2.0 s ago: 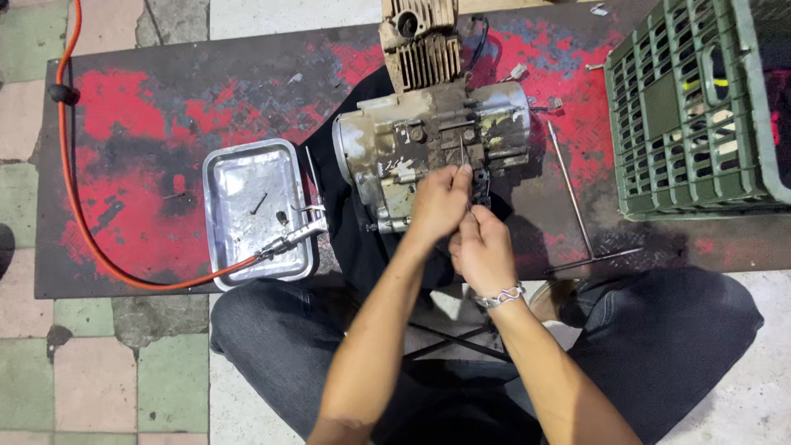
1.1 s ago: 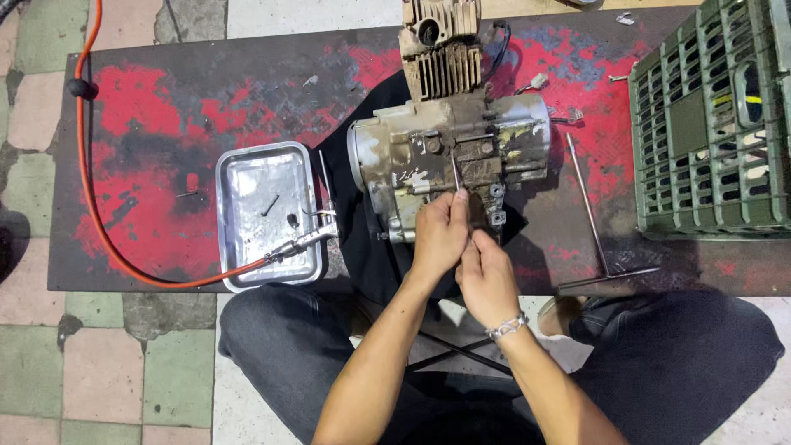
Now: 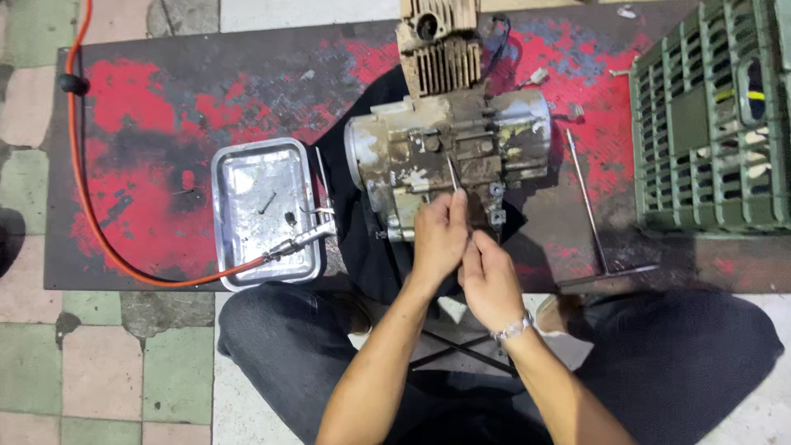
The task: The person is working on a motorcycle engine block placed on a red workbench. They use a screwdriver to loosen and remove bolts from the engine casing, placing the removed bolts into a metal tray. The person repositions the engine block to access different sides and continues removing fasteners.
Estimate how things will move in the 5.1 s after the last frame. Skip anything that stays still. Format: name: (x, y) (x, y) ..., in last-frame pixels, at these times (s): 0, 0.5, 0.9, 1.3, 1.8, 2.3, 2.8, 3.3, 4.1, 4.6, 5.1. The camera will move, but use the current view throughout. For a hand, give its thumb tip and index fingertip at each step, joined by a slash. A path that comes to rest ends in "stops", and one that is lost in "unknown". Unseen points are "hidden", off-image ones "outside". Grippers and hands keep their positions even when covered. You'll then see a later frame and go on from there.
long screwdriver with yellow handle: (463, 216) (464, 200) (461, 192) (458, 218) (447, 225) (455, 224) (456, 229) (453, 213) (453, 234) (451, 218) (449, 225)
left hand: (462, 190)/(460, 218) (461, 176)/(458, 201) (457, 167)/(456, 193) (454, 198)/(454, 223) (449, 197)/(447, 224) (453, 199)/(450, 221) (451, 202)/(450, 226) (448, 187)/(448, 211) (449, 209)/(449, 236) (446, 193)/(446, 218) (445, 202)/(444, 228)
right hand: (466, 235)/(463, 252) (468, 228)/(467, 246) (467, 219)/(466, 235) (464, 251)/(462, 268) (447, 251)/(438, 264) (455, 254)/(448, 267) (458, 259)/(449, 272) (456, 241)/(447, 257) (455, 261)/(445, 270) stops

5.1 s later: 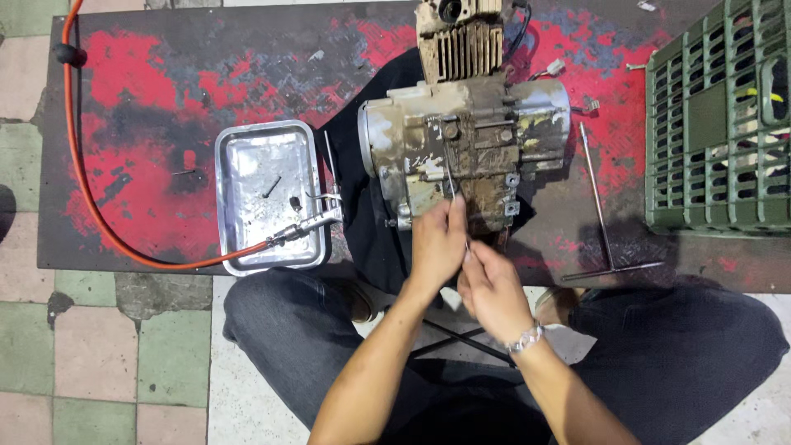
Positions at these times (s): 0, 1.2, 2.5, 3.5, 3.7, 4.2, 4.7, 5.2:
long screwdriver with yellow handle: (462, 221) (455, 216) (450, 203) (468, 235) (473, 216) (477, 217) (475, 240) (489, 226)
left hand: (460, 197)/(456, 223) (453, 189)/(449, 213) (445, 176)/(442, 201) (465, 211)/(462, 234) (473, 187)/(467, 208) (481, 188)/(474, 208) (480, 212)/(472, 234) (489, 199)/(482, 222)
right hand: (465, 252)/(455, 262) (452, 246)/(446, 259) (450, 233)/(443, 248) (465, 261)/(458, 273) (472, 243)/(463, 256) (474, 245)/(462, 252) (474, 268)/(462, 273) (495, 255)/(484, 259)

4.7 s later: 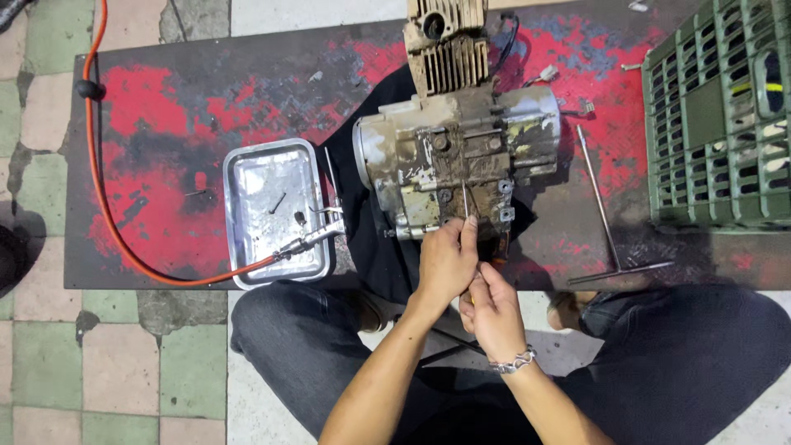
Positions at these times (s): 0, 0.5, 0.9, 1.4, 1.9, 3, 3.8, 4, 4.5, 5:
long screwdriver with yellow handle: (471, 245) (485, 231) (486, 230) (482, 238) (486, 240) (477, 241) (485, 274) (491, 271) (480, 276) (464, 265)
left hand: (474, 217)/(468, 240) (482, 204)/(478, 227) (482, 201)/(478, 225) (484, 209)/(480, 228) (490, 214)/(483, 232) (476, 213)/(470, 237) (491, 247)/(483, 267) (496, 246)/(494, 260) (486, 253)/(479, 267) (465, 246)/(461, 258)
right hand: (472, 274)/(461, 279) (493, 259)/(482, 264) (495, 260)/(486, 265) (488, 265)/(475, 260) (487, 267)/(475, 261) (481, 264)/(471, 275) (483, 294)/(471, 296) (488, 291)/(477, 290) (479, 299)/(485, 270) (469, 294)/(466, 270)

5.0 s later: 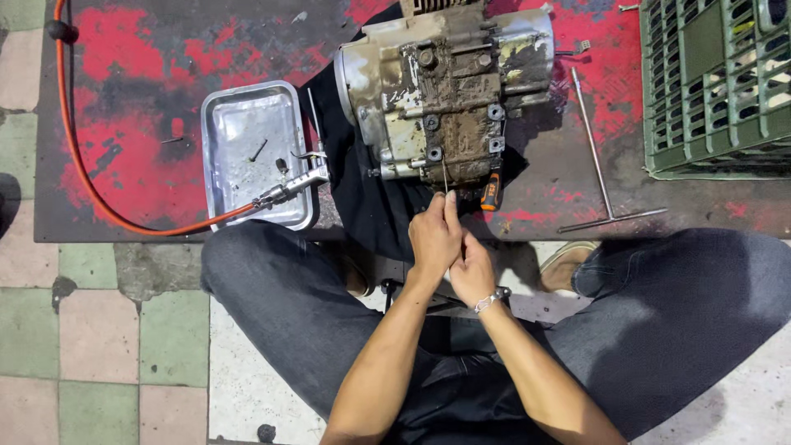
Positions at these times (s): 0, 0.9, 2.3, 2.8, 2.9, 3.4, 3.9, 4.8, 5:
long screwdriver with yellow handle: (452, 219) (516, 181) (509, 190) (515, 136) (509, 139) (479, 191) (457, 184) (414, 238) (419, 252)
left hand: (453, 195)/(449, 210) (497, 163)/(516, 183) (497, 166)/(511, 188) (488, 128)/(509, 139) (480, 130)/(505, 143) (471, 167)/(478, 193) (451, 161)/(458, 185) (306, 174)/(297, 142) (296, 168)/(289, 130)
right hand: (458, 250)/(455, 226) (536, 193)/(535, 206) (525, 210)/(529, 203) (541, 139)/(546, 131) (537, 142)/(541, 135) (494, 217)/(493, 219) (465, 210)/(466, 215) (416, 262)/(409, 266) (425, 274)/(418, 276)

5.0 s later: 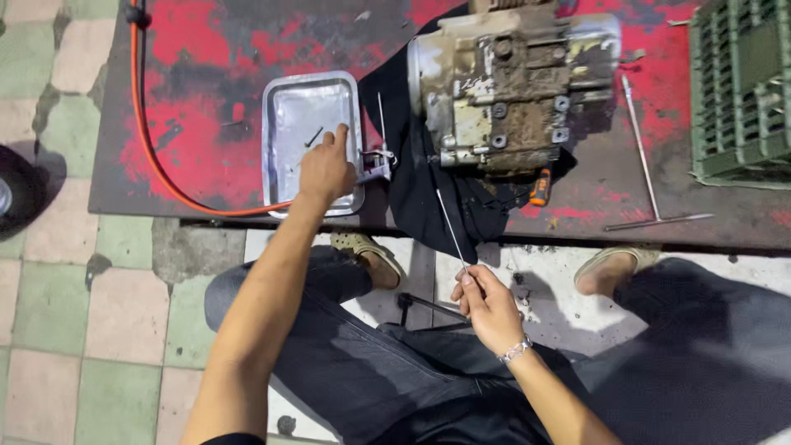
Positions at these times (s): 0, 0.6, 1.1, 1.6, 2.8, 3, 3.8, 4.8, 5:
long screwdriver with yellow handle: (460, 253) (493, 257) (531, 247) (528, 248) (524, 250) (524, 249) (527, 249) (515, 247) (513, 246)
metal air blow gun with orange hose: (362, 174) (363, 188) (462, 226) (476, 180) (459, 226) (471, 230) (483, 228) (348, 199) (321, 155)
left hand: (342, 166)/(340, 130) (369, 188)/(361, 155) (471, 216)/(457, 195) (487, 172)/(466, 151) (460, 226)/(450, 210) (465, 223)/(461, 211) (479, 230)/(474, 207) (352, 199)/(342, 175) (321, 160)/(313, 142)
right hand: (464, 275)/(456, 277) (491, 282)/(481, 283) (524, 272)/(513, 270) (520, 272)/(510, 270) (519, 273)/(508, 273) (519, 271)/(510, 270) (522, 266)/(512, 264) (510, 266)/(501, 265) (510, 265)/(502, 264)

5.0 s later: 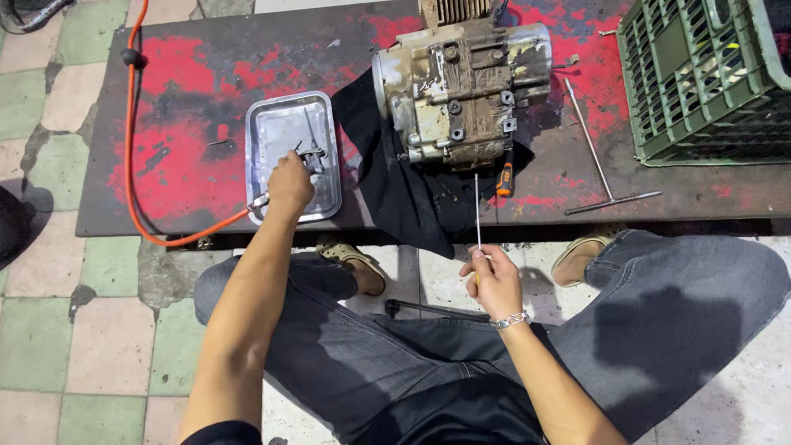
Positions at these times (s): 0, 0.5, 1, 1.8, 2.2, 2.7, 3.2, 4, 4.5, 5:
long screwdriver with yellow handle: (478, 235) (488, 250) (496, 218) (494, 196) (497, 193) (496, 188) (483, 197) (479, 178) (480, 177) (475, 161)
metal air blow gun with orange hose: (300, 172) (315, 181) stops
left hand: (301, 178)/(293, 163) (405, 179)/(406, 173) (629, 227)/(619, 189) (494, 206)/(504, 211) (501, 188)/(508, 193) (498, 190)/(504, 198) (487, 193)/(490, 200) (483, 179)/(490, 188) (484, 180)/(490, 191) (477, 163)/(480, 178)
right hand: (477, 251)/(471, 253) (486, 269)/(478, 269) (501, 237)/(493, 244) (502, 223)/(490, 216) (505, 223)/(493, 216) (501, 217)/(491, 210) (493, 220)/(487, 210) (488, 201)/(482, 200) (491, 200)/(484, 195) (484, 184)/(476, 190)

